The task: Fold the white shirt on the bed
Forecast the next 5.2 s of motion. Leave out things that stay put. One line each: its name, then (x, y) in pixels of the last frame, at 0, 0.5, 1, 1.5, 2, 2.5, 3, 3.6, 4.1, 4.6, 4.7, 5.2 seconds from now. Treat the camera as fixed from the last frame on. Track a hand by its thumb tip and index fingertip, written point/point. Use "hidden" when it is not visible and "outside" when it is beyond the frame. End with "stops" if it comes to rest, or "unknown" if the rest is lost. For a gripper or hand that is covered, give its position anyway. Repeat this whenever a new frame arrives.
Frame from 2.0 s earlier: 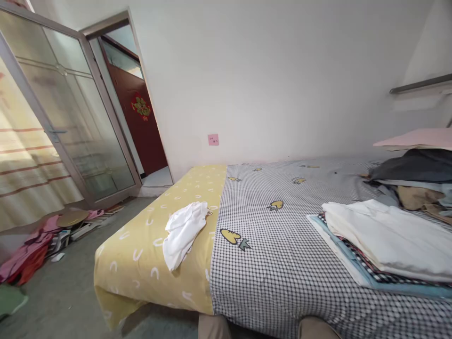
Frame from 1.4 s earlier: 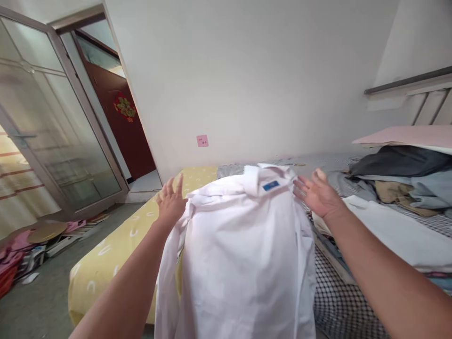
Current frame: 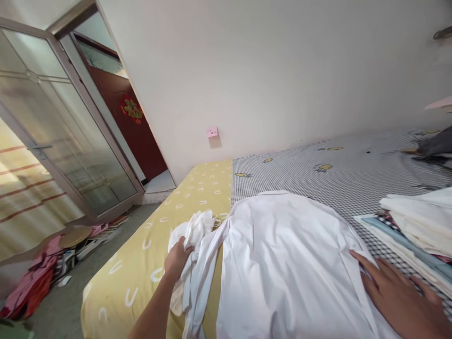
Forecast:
white long-sleeved shirt: (286, 264) (284, 266) (287, 265) (284, 256) (283, 259) (295, 275) (293, 271) (291, 273) (289, 275) (300, 277) (302, 278) (298, 273)
small crumpled white garment: (188, 247) (145, 262) (158, 248) stops
left hand: (188, 246)/(185, 239) (149, 250)/(140, 247) (208, 260)/(212, 249) (180, 211)/(183, 212) (183, 228)/(180, 219) (234, 259)/(233, 243) (231, 263)/(229, 247) (231, 262)/(226, 247) (232, 262)/(226, 247) (232, 263)/(226, 249) stops
right hand: (363, 275)/(351, 256) (362, 272)/(350, 254) (363, 272)/(355, 254) (361, 271)/(347, 253) (359, 271)/(346, 253) (386, 279)/(371, 250) (384, 271)/(368, 251) (418, 284)/(410, 262) unknown

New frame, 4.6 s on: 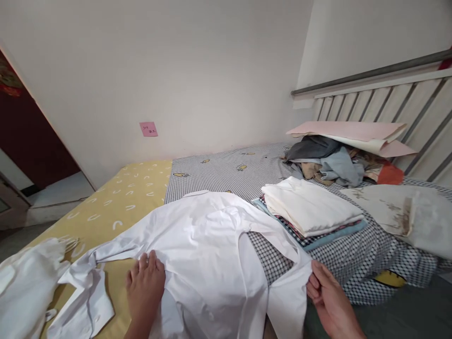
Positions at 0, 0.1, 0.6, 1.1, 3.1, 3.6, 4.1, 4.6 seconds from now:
right hand: (309, 260)/(314, 274) (306, 253)/(311, 267) (309, 173)/(308, 177) (267, 303)/(261, 301) unknown

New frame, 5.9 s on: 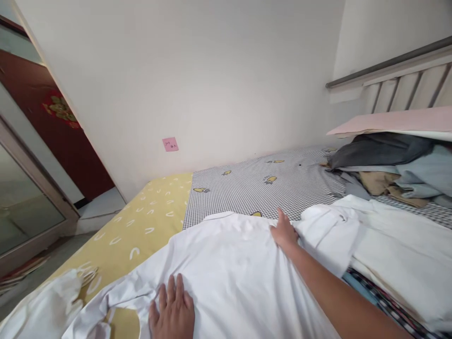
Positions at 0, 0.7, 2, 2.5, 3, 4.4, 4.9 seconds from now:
white long-sleeved shirt: (239, 281) (245, 300) (253, 337) (262, 334) outside outside (240, 328)
left hand: (180, 299)/(178, 278) (182, 297)/(179, 276) outside outside outside outside outside
right hand: (275, 224)/(278, 209) (265, 237)/(262, 225) unknown

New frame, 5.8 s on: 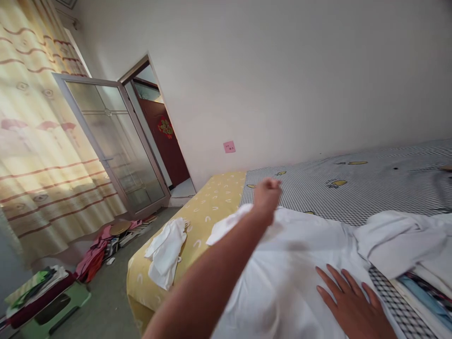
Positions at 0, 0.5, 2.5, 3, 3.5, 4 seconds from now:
white long-sleeved shirt: (286, 275) (285, 281) (280, 268) (296, 270) (307, 319) (298, 329)
left hand: (281, 191)/(276, 192) outside unknown
right hand: (326, 292)/(315, 270) (326, 294)/(320, 269) (284, 234)/(283, 239) (330, 194)/(329, 197) (284, 327)/(282, 336) outside

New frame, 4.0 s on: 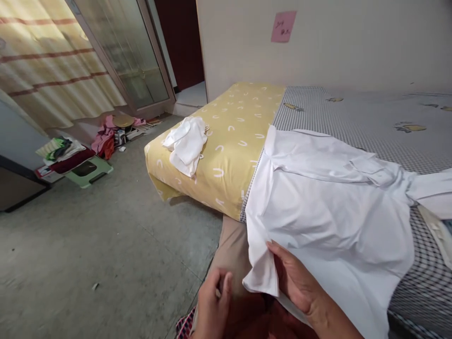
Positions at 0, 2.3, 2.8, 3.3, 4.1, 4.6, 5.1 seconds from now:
white long-sleeved shirt: (325, 221) (302, 190) (322, 204) (332, 228) (335, 229) (331, 225) (330, 230)
right hand: (264, 241)/(257, 239) (412, 131)/(430, 131) (401, 160)/(389, 154) (281, 250)/(268, 249) (267, 266)/(263, 257) (264, 267)/(265, 259) (263, 271)/(267, 260)

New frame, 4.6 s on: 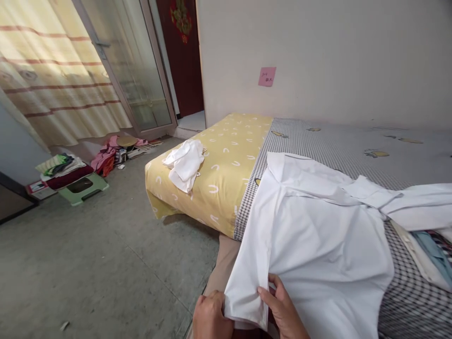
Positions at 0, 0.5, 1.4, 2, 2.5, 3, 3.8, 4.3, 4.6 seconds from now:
white long-sleeved shirt: (318, 240) (318, 246) (310, 237) (314, 221) (317, 206) (308, 200) (309, 200) (312, 197) (311, 195)
left hand: (215, 315)/(226, 314) (213, 310)/(222, 311) (225, 238)/(221, 238) unknown
right hand: (258, 285)/(260, 279) (258, 292)/(261, 280) (238, 315)/(230, 302) unknown

